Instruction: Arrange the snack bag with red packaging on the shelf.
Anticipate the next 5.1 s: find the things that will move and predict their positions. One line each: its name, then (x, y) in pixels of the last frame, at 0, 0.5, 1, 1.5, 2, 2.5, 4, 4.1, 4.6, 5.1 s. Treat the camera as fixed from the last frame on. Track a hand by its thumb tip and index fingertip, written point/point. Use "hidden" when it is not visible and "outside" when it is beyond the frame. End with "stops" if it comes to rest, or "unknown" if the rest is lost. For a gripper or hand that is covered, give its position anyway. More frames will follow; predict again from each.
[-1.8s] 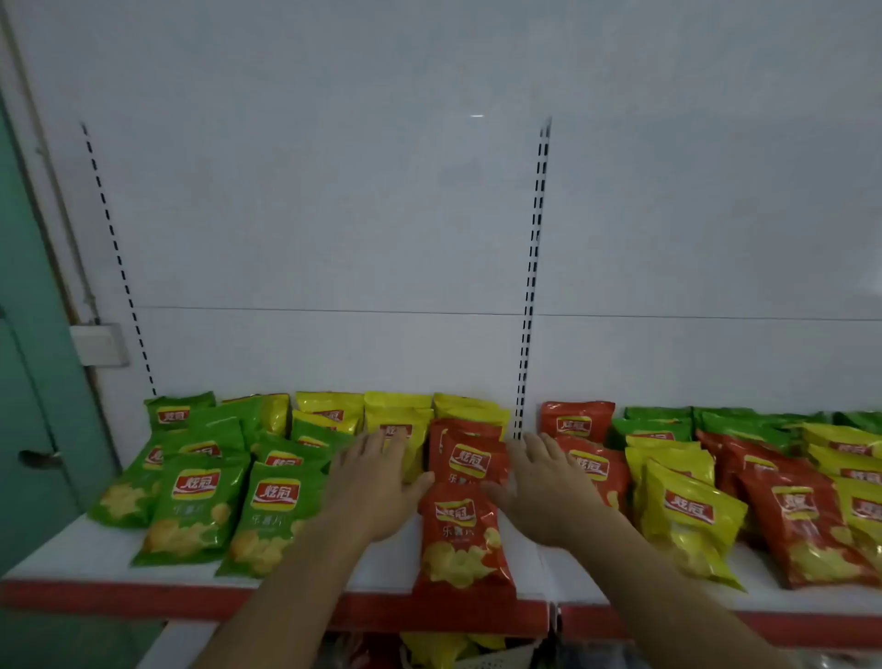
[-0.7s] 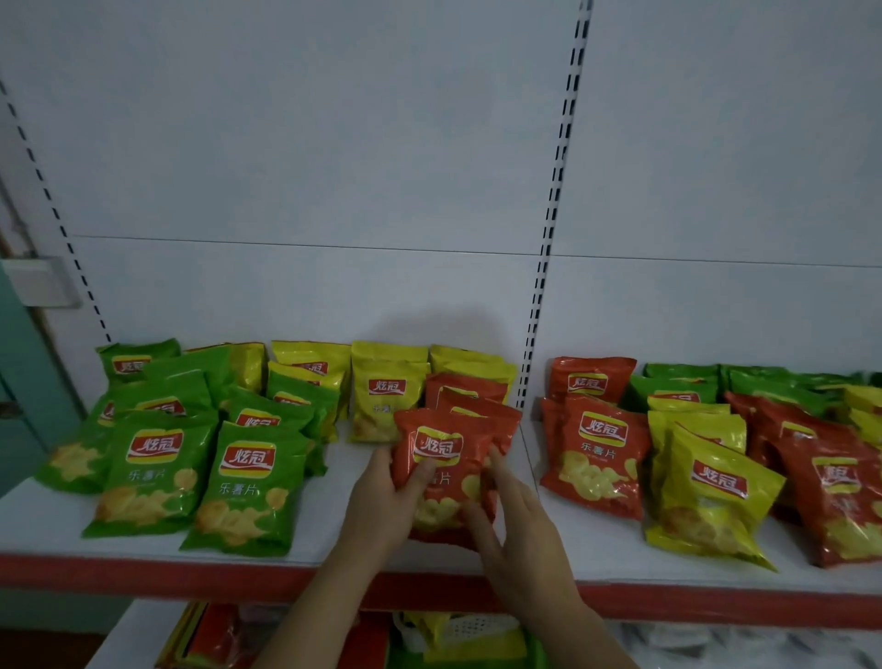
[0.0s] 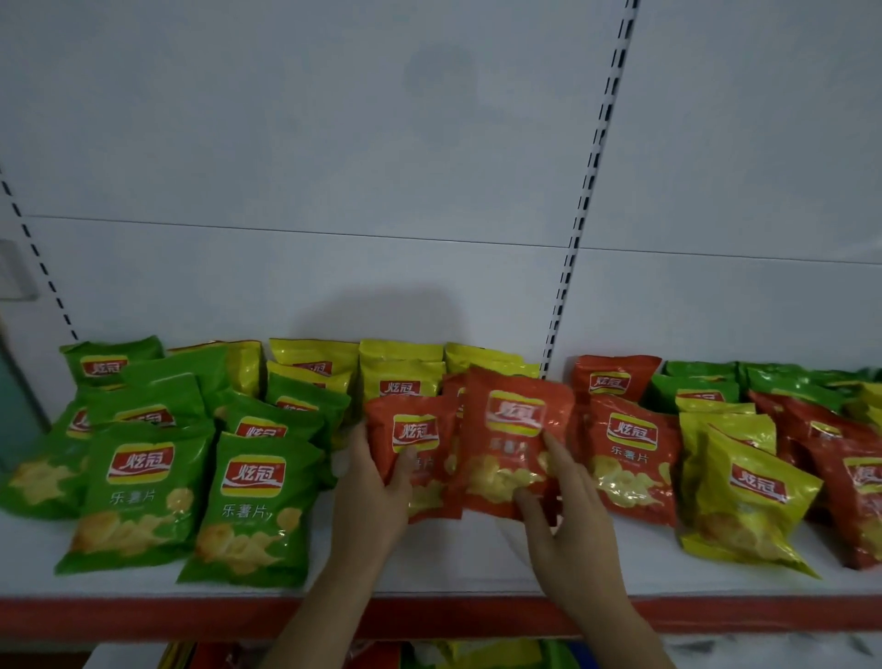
red chip bag: (413, 455) (407, 399) (368, 409) (558, 393) outside outside outside outside outside outside
red chip bag: (509, 441) (447, 456) (419, 453) (606, 423) outside outside outside outside outside outside
red chip bag: (456, 390) (456, 390) (521, 414) (627, 506) outside outside outside outside outside outside
left hand: (415, 446)/(377, 417) (444, 452)/(395, 413) (421, 447)/(363, 415) (576, 440)/(534, 390) outside outside outside outside outside outside
right hand: (519, 497)/(545, 438) (510, 461)/(540, 412) (537, 462)/(553, 405) (653, 552)/(680, 475) outside outside outside outside outside outside

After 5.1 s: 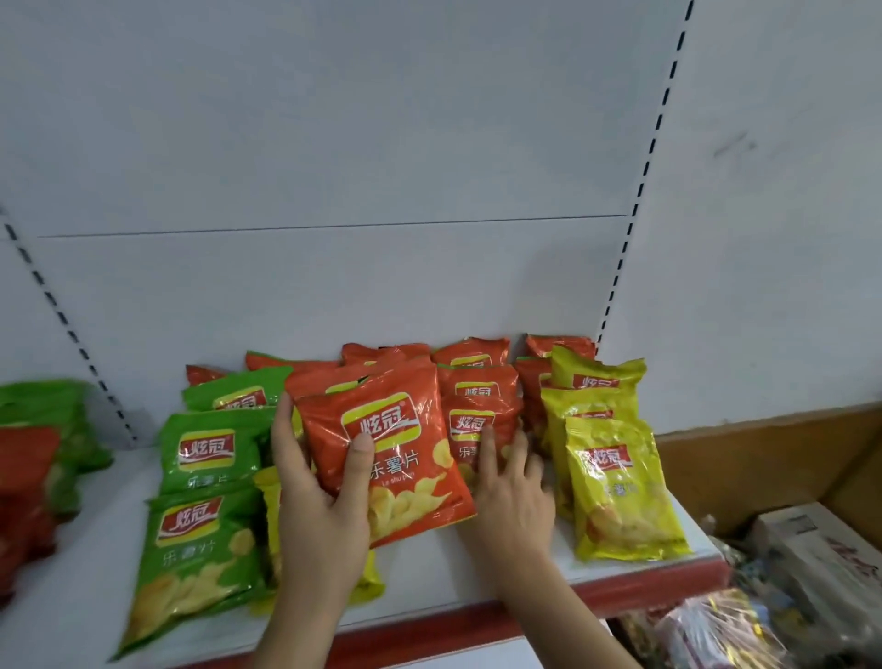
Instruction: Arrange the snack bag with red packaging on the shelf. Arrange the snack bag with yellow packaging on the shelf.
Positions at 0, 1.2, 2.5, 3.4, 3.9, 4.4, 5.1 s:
red chip bag: (331, 385) (360, 444) (507, 516) (575, 574) stops
red chip bag: (387, 451) (493, 483) (497, 447) stops
red chip bag: (481, 435) (484, 412) stops
yellow chip bag: (622, 490) (622, 490) (622, 490) (655, 457) (576, 453) (528, 464) (498, 435)
yellow chip bag: (587, 408) (587, 408) (587, 408) (587, 408) (587, 408) (627, 460) (576, 474)
left hand: (364, 438)/(298, 391) (351, 446)/(289, 403) (489, 537)/(473, 478) (604, 493)/(560, 432) (565, 451)/(555, 429) (520, 460)/(502, 437) (573, 470)/(530, 434)
right hand: (461, 468)/(493, 426) (489, 526)/(518, 457) (518, 579)/(530, 516) (624, 520)/(660, 458) (663, 502)/(661, 454) (626, 510)/(646, 458) (657, 467)/(658, 419)

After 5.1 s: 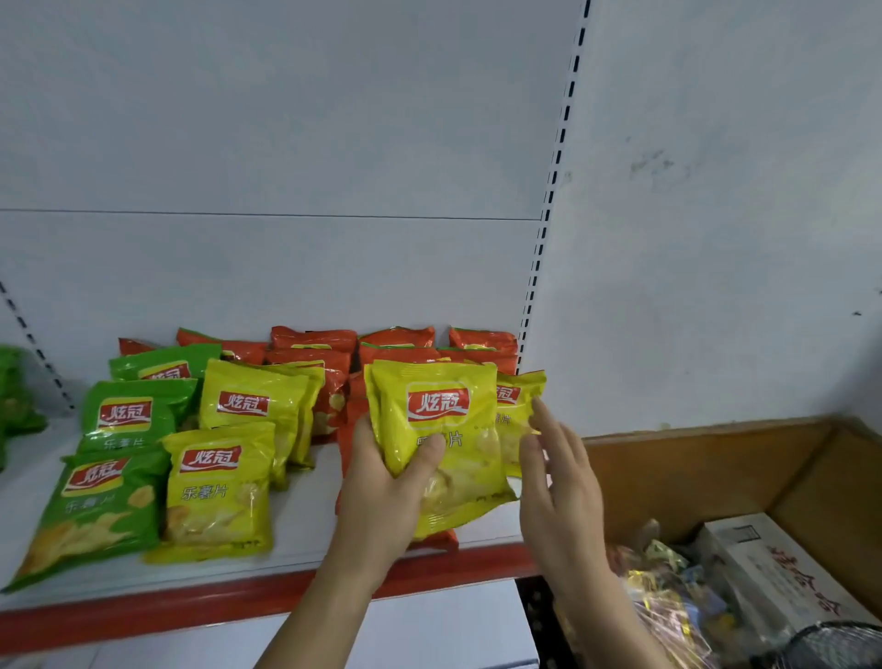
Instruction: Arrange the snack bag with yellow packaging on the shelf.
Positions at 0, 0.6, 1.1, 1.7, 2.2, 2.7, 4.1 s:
yellow chip bag: (378, 407) (300, 430) outside outside outside hidden outside
yellow chip bag: (444, 444) (376, 459) (102, 517) outside outside outside outside
yellow chip bag: (515, 411) (528, 391) (243, 450) outside outside outside outside
left hand: (440, 440)/(409, 408) (376, 451)/(335, 416) (94, 508)/(82, 471) outside outside outside outside
right hand: (525, 443)/(535, 402) (536, 444)/(544, 396) (280, 528)/(262, 443) outside outside outside outside

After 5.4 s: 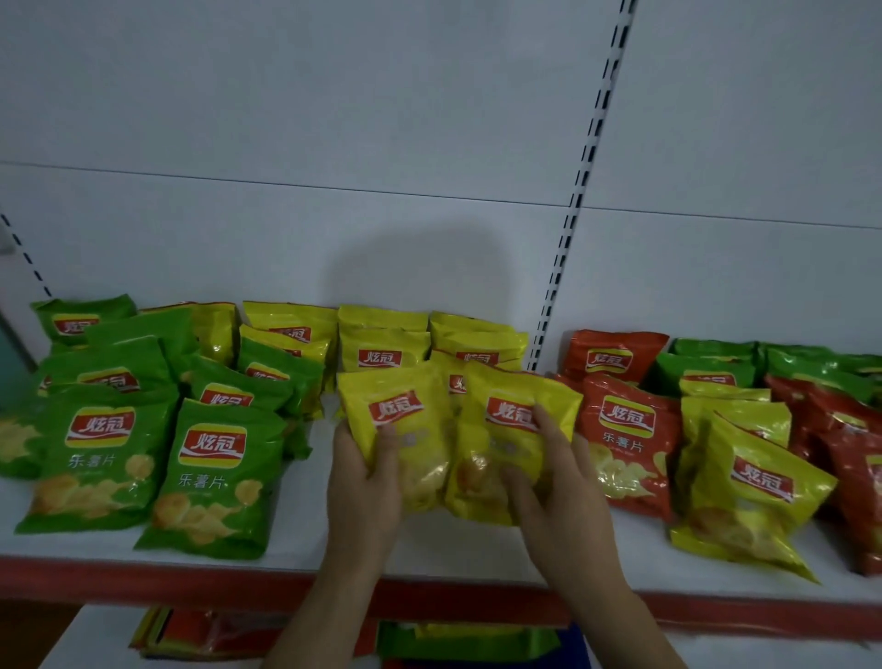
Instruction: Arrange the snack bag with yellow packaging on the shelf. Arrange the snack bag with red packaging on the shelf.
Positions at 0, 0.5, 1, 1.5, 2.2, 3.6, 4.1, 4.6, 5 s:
yellow chip bag: (401, 433) (393, 442) (461, 465) (470, 489) (441, 490) stops
yellow chip bag: (510, 441) (475, 432) (472, 402) stops
red chip bag: (624, 444) (624, 444) (624, 444) (624, 444) (615, 430) (531, 369) (483, 345) (494, 310) (572, 359)
red chip bag: (568, 402) (568, 402) (568, 402) (568, 402) (568, 402) (570, 412) (537, 403) (542, 368) (586, 372)
red chip bag: (612, 359) (612, 359) (612, 359) (612, 359) (612, 359) (612, 359) (592, 400) (642, 385) (654, 428)
left hand: (388, 422)/(376, 406) (366, 431)/(353, 410) (444, 457)/(406, 411) (484, 487)/(446, 441) (573, 465)/(524, 405) (584, 400)/(539, 377) (540, 380)/(489, 358) (556, 344)/(506, 321) (670, 415)/(593, 356)
right hand: (505, 472)/(535, 407) (469, 469)/(488, 411) (508, 486)/(518, 431) (506, 537)/(513, 499) (619, 487)/(616, 444) (585, 499)/(564, 443) (599, 418)/(605, 394) (686, 312)/(671, 303) (647, 358)/(675, 326)

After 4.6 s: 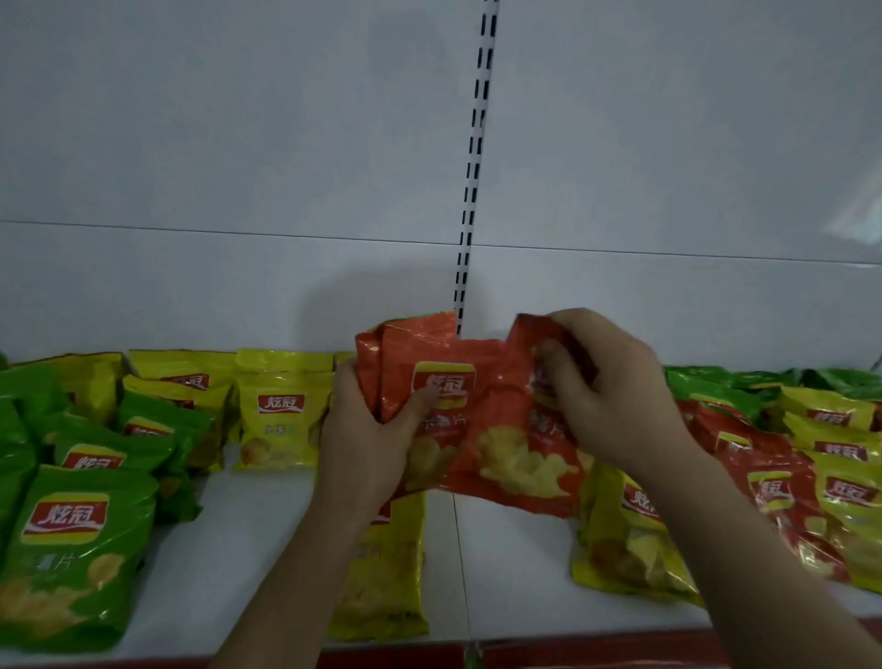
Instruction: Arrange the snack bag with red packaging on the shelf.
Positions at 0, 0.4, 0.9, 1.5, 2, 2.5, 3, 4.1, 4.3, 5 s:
red chip bag: (379, 352) (454, 398) (605, 438) outside outside outside outside outside outside outside
red chip bag: (434, 407) (472, 410) (611, 446) outside outside outside outside outside outside outside
red chip bag: (524, 421) (534, 465) (725, 527) outside outside outside outside outside outside outside
left hand: (435, 385)/(390, 362) (532, 455)/(478, 393) (697, 519)/(617, 431) outside outside outside outside outside outside outside
right hand: (552, 348)/(540, 339) (524, 394)/(549, 360) (741, 578)/(794, 497) outside outside outside outside outside outside outside

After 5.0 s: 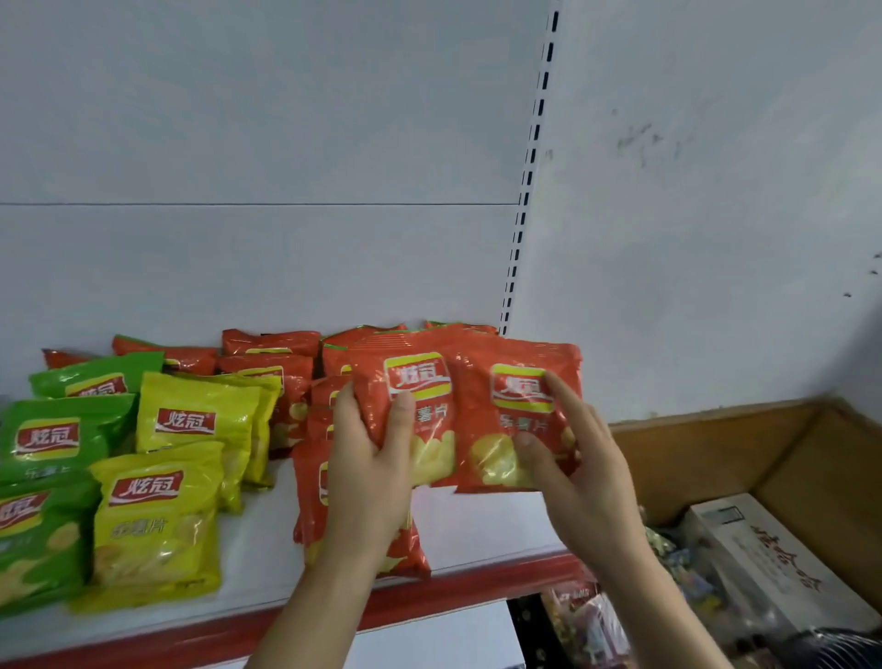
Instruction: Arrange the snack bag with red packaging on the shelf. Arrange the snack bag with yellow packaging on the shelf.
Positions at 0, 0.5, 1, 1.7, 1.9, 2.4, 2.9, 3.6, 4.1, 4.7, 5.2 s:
red chip bag: (407, 410) (365, 427) (437, 452) (495, 487) stops
red chip bag: (517, 414) (481, 439) (489, 407) stops
yellow chip bag: (154, 524) (154, 524) (154, 524) (154, 524) (154, 524) (154, 524) (159, 512) (63, 491) (38, 475) outside outside
yellow chip bag: (196, 421) (196, 421) (196, 421) (196, 421) (196, 421) (196, 421) (196, 421) (196, 421) (208, 423) (59, 454) outside
yellow chip bag: (263, 421) (263, 421) (263, 421) (263, 421) (263, 421) (263, 421) (263, 421) (263, 421) (263, 421) (263, 421) (244, 422)
left hand: (406, 396)/(387, 372) (337, 420)/(329, 398) (420, 441)/(391, 408) (420, 500)/(386, 449) (425, 495)/(388, 440) (306, 518)/(269, 460) (115, 574)/(102, 504) (41, 500)/(15, 462) (23, 485)/(5, 469) (53, 456)/(27, 429) outside
right hand: (522, 444)/(545, 381) (472, 469)/(504, 409) (527, 451)/(549, 393) (510, 513)/(527, 451) (510, 508)/(527, 445) (382, 525)/(404, 457) (162, 565)/(210, 480) (197, 507)/(216, 442) (212, 488)/(233, 437) (96, 509)/(116, 431) (254, 476)/(261, 410)

